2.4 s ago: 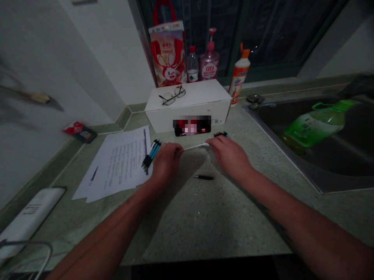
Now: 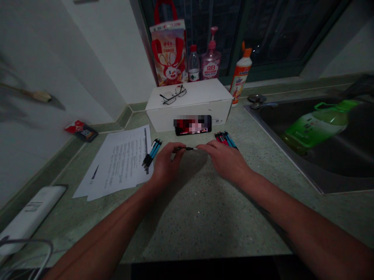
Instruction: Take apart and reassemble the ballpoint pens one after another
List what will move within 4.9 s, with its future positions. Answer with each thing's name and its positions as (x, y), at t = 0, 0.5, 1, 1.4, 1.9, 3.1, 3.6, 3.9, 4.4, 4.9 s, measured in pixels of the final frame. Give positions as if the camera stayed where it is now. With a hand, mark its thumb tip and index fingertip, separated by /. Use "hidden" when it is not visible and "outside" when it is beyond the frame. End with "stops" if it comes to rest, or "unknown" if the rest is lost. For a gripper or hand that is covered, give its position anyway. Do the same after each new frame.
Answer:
white pen barrel: (202, 149) (200, 153) (200, 156) (200, 154) (201, 154) (201, 154) (200, 154) (199, 155) (202, 146) (205, 146)
black pen grip section: (186, 149) (190, 152) (192, 155) (191, 154) (191, 154) (192, 154) (189, 153) (189, 155) (186, 151) (192, 156)
left hand: (182, 150)/(184, 148) (186, 153)/(188, 152) (187, 157)/(190, 159) (185, 152)/(185, 154) (186, 153)/(185, 153) (188, 155)/(187, 155) (186, 156)/(187, 154) (186, 155)/(187, 155) (185, 153)/(186, 153) (190, 159)/(189, 158)
right hand: (212, 153)/(197, 147) (203, 155)/(196, 153) (204, 157)/(195, 155) (205, 155)/(196, 154) (205, 155)/(196, 153) (205, 155)/(196, 155) (205, 156)/(195, 154) (204, 156)/(195, 155) (205, 145)/(207, 139) (208, 140)/(208, 126)

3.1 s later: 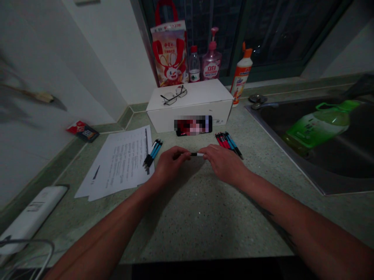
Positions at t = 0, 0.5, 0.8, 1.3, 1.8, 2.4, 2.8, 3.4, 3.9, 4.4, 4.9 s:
white pen barrel: (201, 155) (200, 155) (200, 156) (202, 146) (205, 147) (210, 144) (245, 138) (236, 140) hidden hidden hidden
black pen grip section: (192, 154) (189, 154) (189, 155) (186, 151) (192, 156) (198, 155) (244, 154) (242, 153) hidden hidden hidden
blue pen barrel: (157, 149) (157, 149) (157, 149) (157, 149) (157, 149) (157, 149) (157, 149) (157, 149) (162, 148) (165, 147) (165, 147)
blue ballpoint pen: (153, 155) (153, 155) (153, 155) (153, 155) (153, 155) (153, 155) (153, 155) (153, 155) (158, 150) (163, 146) (163, 145)
left hand: (188, 155)/(187, 155) (186, 156)/(187, 154) (187, 156)/(188, 156) (186, 154)/(186, 153) (190, 159)/(190, 158) (191, 159)/(190, 157) (190, 158)/(190, 154) (185, 156)/(187, 152) (162, 150)/(158, 146) (160, 151)/(161, 148) (160, 150)/(162, 151)
right hand: (205, 156)/(196, 155) (205, 156)/(195, 155) (204, 156)/(195, 155) (205, 145)/(208, 140) (208, 140)/(208, 127) (213, 136)/(218, 122) (240, 130)/(243, 121) (239, 142)/(237, 139) (214, 145)/(228, 136) (220, 146)/(229, 140) (218, 143)/(227, 137)

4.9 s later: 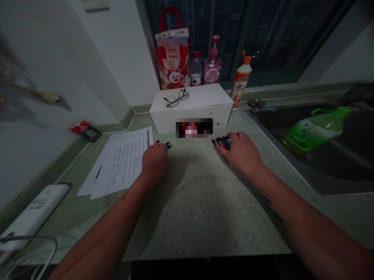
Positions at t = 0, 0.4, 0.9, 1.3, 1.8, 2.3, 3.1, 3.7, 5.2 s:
blue pen barrel: (168, 148) (172, 151) (198, 154) (199, 154) (197, 156) (199, 155) (203, 153) (208, 148) (198, 157)
black pen grip section: hidden hidden (186, 155) (188, 155) (189, 156) (190, 156) (188, 157) (178, 154) (178, 155)
bunch of red and blue pens: (223, 143) (216, 144) (229, 146) stops
blue ballpoint pen: (166, 145) (166, 144) (159, 153) stops
white ballpoint pen: hidden (156, 144) (152, 153) stops
left hand: (162, 150)/(164, 152) (166, 154)/(168, 152) (187, 159)/(191, 155) (185, 153)/(187, 161) (187, 152)/(186, 163) (187, 151)/(185, 163) (185, 150)/(180, 166) (182, 153)/(184, 154) (183, 153)/(185, 155)
right hand: (218, 145)/(227, 139) (212, 148)/(211, 144) (203, 155)/(200, 155) (204, 155)/(202, 154) (201, 156)/(198, 158) (201, 156)/(198, 155) (204, 155)/(199, 155) (210, 150)/(205, 149) (202, 157)/(199, 154)

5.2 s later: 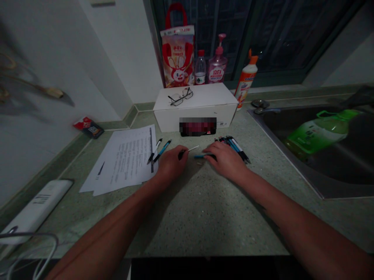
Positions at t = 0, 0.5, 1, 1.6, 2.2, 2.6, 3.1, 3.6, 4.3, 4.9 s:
black pen grip section: (182, 154) (186, 155) (184, 155) (189, 158) (200, 153) (201, 152) (200, 155) (207, 152) (206, 157) (204, 156)
thin ink refill: (193, 148) (202, 151) (205, 151) (201, 166) stops
left hand: (187, 152)/(188, 154) (192, 157)/(194, 151) (188, 154)/(189, 155) (195, 160)/(196, 152) (193, 155)/(194, 153) (191, 154)/(193, 153) (193, 155)/(195, 154) (191, 153)/(192, 154) (196, 160)/(198, 159) (196, 158)/(196, 158)
right hand: (205, 156)/(202, 153) (210, 150)/(209, 153) (217, 150)/(215, 154) (204, 163)/(201, 159) (207, 153)/(207, 160) (206, 153)/(203, 154) (203, 154)/(203, 158) (205, 156)/(204, 154) stops

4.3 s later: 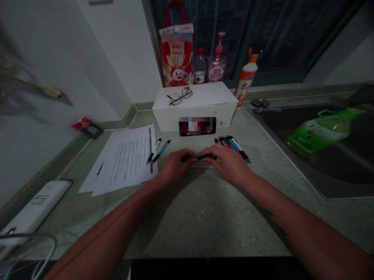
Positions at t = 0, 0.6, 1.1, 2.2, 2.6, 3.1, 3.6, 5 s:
black pen grip section: (206, 156) (204, 156) (204, 156) (206, 175) (208, 177) stops
left hand: (195, 160)/(197, 159) (196, 158)/(196, 157) (195, 157)/(195, 157) (200, 175)/(203, 175) (192, 162)/(195, 164) (188, 163)/(190, 166) (195, 164)/(195, 167) (192, 159)/(193, 161)
right hand: (205, 158)/(201, 156) (203, 159)/(202, 154) (203, 158)/(201, 154) (207, 167)/(206, 167) (209, 165)/(208, 167) (211, 164)/(211, 166) (208, 165)/(208, 166) (206, 162)/(203, 159)

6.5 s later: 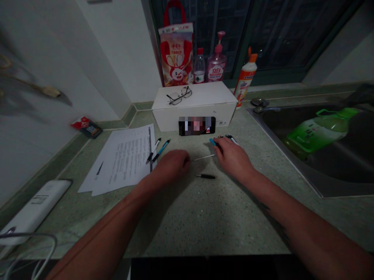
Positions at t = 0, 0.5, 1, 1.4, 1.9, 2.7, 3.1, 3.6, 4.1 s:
blue pen barrel: (214, 143) (215, 142) (211, 145) (213, 144) (209, 148) hidden hidden hidden (204, 154)
black pen grip section: (207, 177) (207, 177) (207, 177) (207, 179) (182, 141) (186, 145) (185, 145) (189, 148) (192, 153)
thin ink refill: (202, 158) (199, 144) (202, 138) (206, 136) (199, 143) (198, 145) (197, 145) (199, 149) hidden
left hand: (187, 163)/(188, 166) (181, 149)/(183, 153) (190, 152)/(187, 141) (205, 180)/(206, 177) (178, 144)/(181, 142) (181, 145)/(185, 145) (181, 145)/(185, 145) (185, 148)/(188, 149) (189, 153)/(191, 153)
right hand: (216, 147)/(211, 143) (218, 145)/(212, 142) (214, 150)/(206, 142) (215, 148)/(206, 137) (212, 151)/(201, 144) (211, 153)/(201, 147) (212, 153)/(202, 147) (211, 154)/(199, 148) (205, 157)/(200, 155)

